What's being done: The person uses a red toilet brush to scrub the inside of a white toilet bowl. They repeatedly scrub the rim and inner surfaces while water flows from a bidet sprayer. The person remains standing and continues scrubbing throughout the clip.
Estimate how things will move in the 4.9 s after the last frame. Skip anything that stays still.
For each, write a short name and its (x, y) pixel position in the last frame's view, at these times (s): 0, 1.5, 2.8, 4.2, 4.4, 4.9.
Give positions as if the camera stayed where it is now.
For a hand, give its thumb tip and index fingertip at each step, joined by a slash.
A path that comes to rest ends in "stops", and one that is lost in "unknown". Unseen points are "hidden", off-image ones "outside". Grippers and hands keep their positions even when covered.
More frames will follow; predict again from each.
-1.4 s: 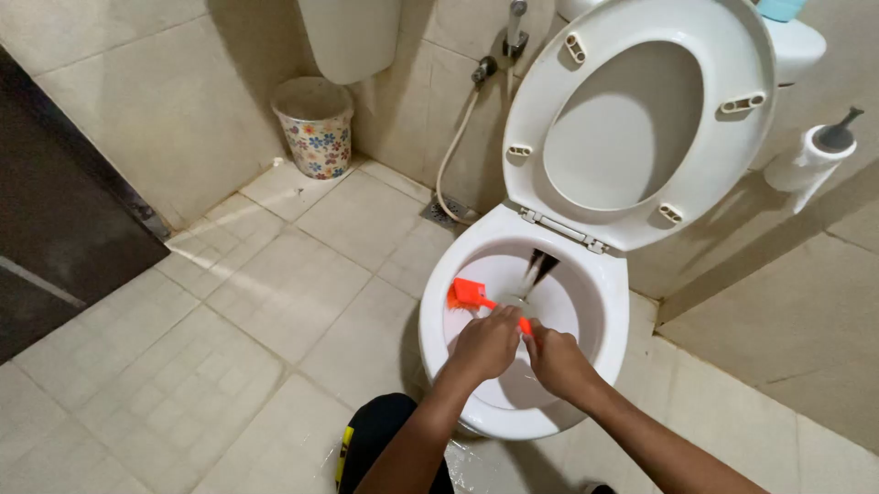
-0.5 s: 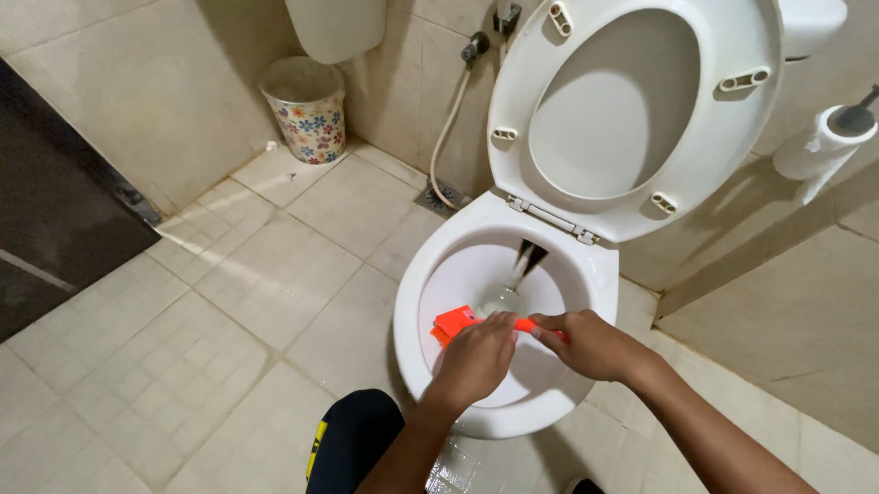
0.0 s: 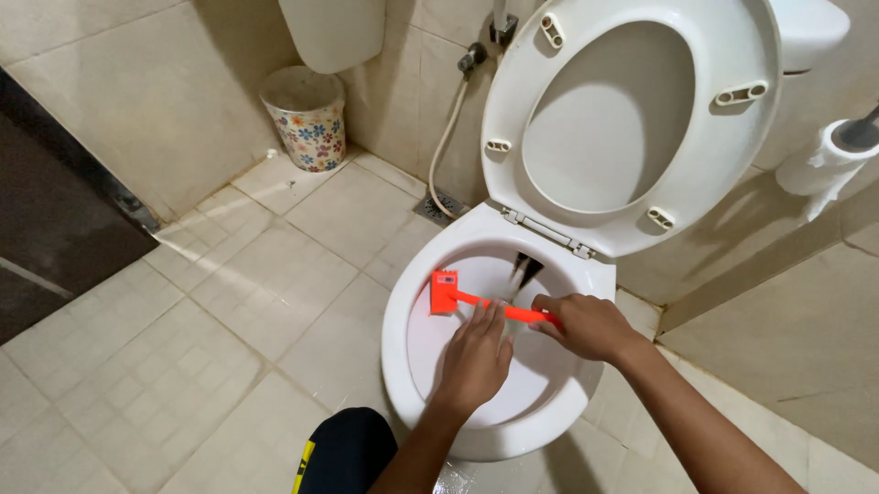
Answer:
red toilet brush: (492, 305) (522, 283) (548, 288) (572, 304) (572, 300) (511, 284)
left hand: (509, 341)/(498, 305) (533, 322)/(521, 283) (561, 326)/(550, 293) (578, 333)/(575, 318) (578, 332)/(573, 306) (532, 315)/(510, 282)
right hand: (532, 326)/(539, 317) (553, 307)/(574, 309) (580, 321)/(603, 317) (601, 333)/(621, 331) (598, 331)/(622, 330) (544, 304)/(563, 301)

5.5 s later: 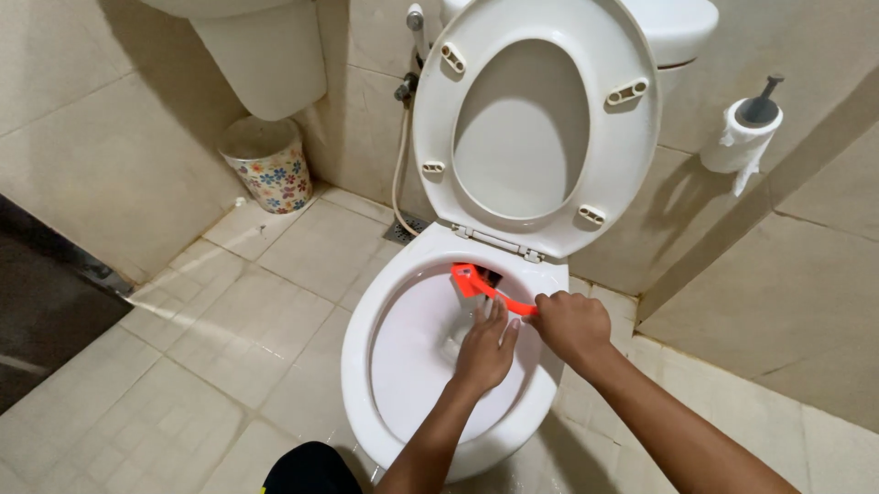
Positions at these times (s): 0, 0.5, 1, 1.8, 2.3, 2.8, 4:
red toilet brush: (496, 295) (514, 305) (496, 299) (490, 300) (445, 314) (450, 301) (510, 355)
left hand: (516, 325)/(503, 302) (527, 323)/(518, 307) (514, 327)/(501, 303) (508, 324)/(495, 303) (474, 332)/(453, 307) (474, 319)/(466, 298) (511, 353)/(522, 350)
right hand: (529, 323)/(549, 317) (541, 330)/(562, 325) (528, 326)/(547, 320) (523, 322)/(543, 315) (481, 325)/(493, 343) (488, 324)/(489, 313) (551, 368)/(548, 365)

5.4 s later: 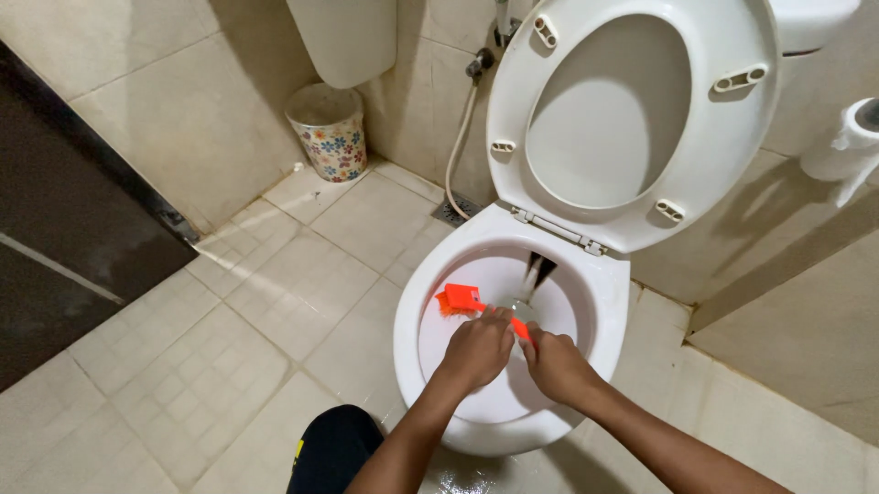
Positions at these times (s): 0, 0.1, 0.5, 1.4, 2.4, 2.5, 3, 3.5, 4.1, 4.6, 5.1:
red toilet brush: (494, 313) (493, 316) (510, 344) (498, 343) (503, 358) (513, 371) (513, 354) (500, 328) (503, 329) (518, 356) (503, 352)
left hand: (507, 331)/(506, 313) (508, 334)/(507, 317) (525, 359)/(522, 340) (516, 363)/(514, 349) (521, 377)/(521, 364) (530, 390)/(532, 374) (534, 377)/(528, 362) (519, 347)/(514, 330) (528, 347)/(522, 331) (549, 374)/(539, 362) (531, 365)/(518, 351)
right hand: (523, 342)/(527, 334) (524, 345)/(529, 337) (549, 365)/(554, 359) (533, 380)/(543, 373) (546, 401)/(547, 381) (557, 412)/(558, 399) (560, 391)/(558, 369) (537, 358)/(539, 340) (547, 353)/(546, 344) (571, 383)/(569, 370) (552, 379)/(543, 358)

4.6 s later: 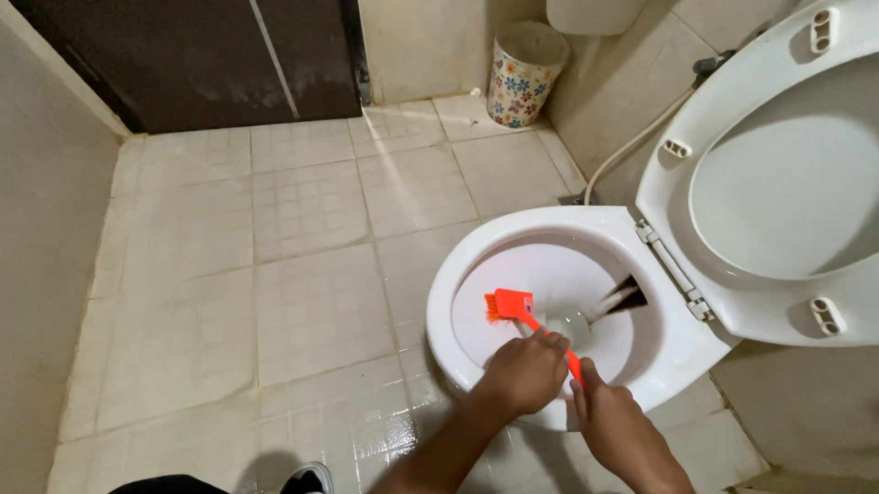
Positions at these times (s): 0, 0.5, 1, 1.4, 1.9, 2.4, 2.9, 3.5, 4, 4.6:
red toilet brush: (543, 332) (531, 320) (541, 348) (538, 316) (545, 332) (546, 353) (533, 363) (551, 390) (555, 387) (544, 352)
left hand: (560, 364)/(558, 351) (549, 347)/(546, 332) (562, 373)/(555, 362) (557, 337)/(551, 324) (562, 354)/(557, 345) (564, 375)/(563, 355) (556, 383)/(545, 370) (579, 402)/(562, 410) (583, 411)/(571, 394) (562, 373)/(557, 357)
right hand: (575, 384)/(581, 377) (560, 370)/(565, 351) (572, 400)/(575, 379) (563, 357)/(568, 343) (568, 374)/(575, 359) (581, 402)/(583, 376) (571, 411)/(569, 386) (594, 437)/(590, 405) (604, 434)/(591, 398) (576, 403)/(580, 375)

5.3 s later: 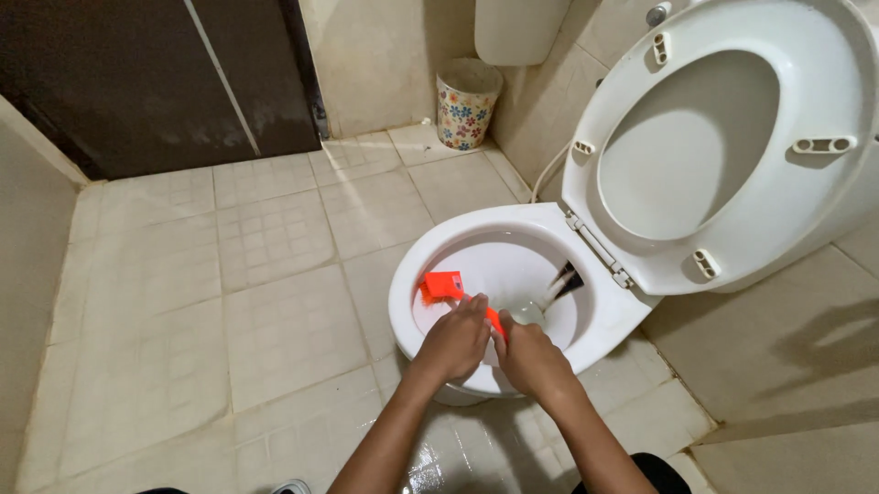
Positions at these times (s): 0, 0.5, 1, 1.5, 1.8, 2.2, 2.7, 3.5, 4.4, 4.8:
red toilet brush: (474, 302) (480, 308) (485, 306) (496, 290) (483, 308) (488, 289) (494, 319) (506, 337) (499, 317) (498, 320)
left hand: (485, 325)/(481, 299) (494, 332)/(490, 307) (495, 328)/(493, 308) (505, 317)/(505, 295) (499, 325)/(494, 312) (499, 310)/(498, 298) (516, 335)/(509, 326) (526, 356)/(525, 338) (515, 340)/(512, 316) (516, 344)/(512, 319)
right hand: (496, 334)/(502, 317) (498, 341)/(505, 330) (501, 335)/(507, 328) (508, 317)/(516, 317) (504, 336)/(507, 327) (501, 319)/(507, 319) (521, 347)/(523, 332) (540, 367)/(540, 348) (529, 348)/(530, 327) (531, 354)/(534, 329)

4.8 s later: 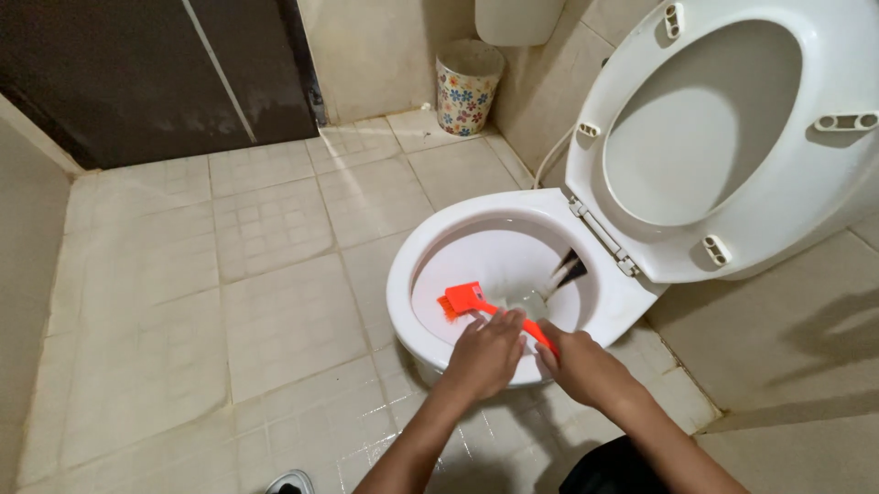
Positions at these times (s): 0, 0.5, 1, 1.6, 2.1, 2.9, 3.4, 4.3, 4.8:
red toilet brush: (503, 314) (498, 315) (525, 343) (490, 286) (486, 267) (494, 291) (502, 313) (477, 278) (475, 277)
left hand: (522, 339)/(517, 313) (518, 335)/(511, 313) (552, 367)/(543, 346) (510, 304)/(503, 301) (502, 284)/(498, 285) (505, 315)/(508, 301) (511, 332)/(516, 323) (482, 291)/(482, 295) (482, 293)/(481, 295)
right hand: (537, 350)/(539, 323) (527, 348)/(528, 327) (568, 375)/(565, 354) (516, 316)/(520, 304) (504, 298)/(513, 288) (509, 329)/(520, 320) (518, 352)/(534, 338) (481, 312)/(495, 309) (483, 307)/(495, 309)

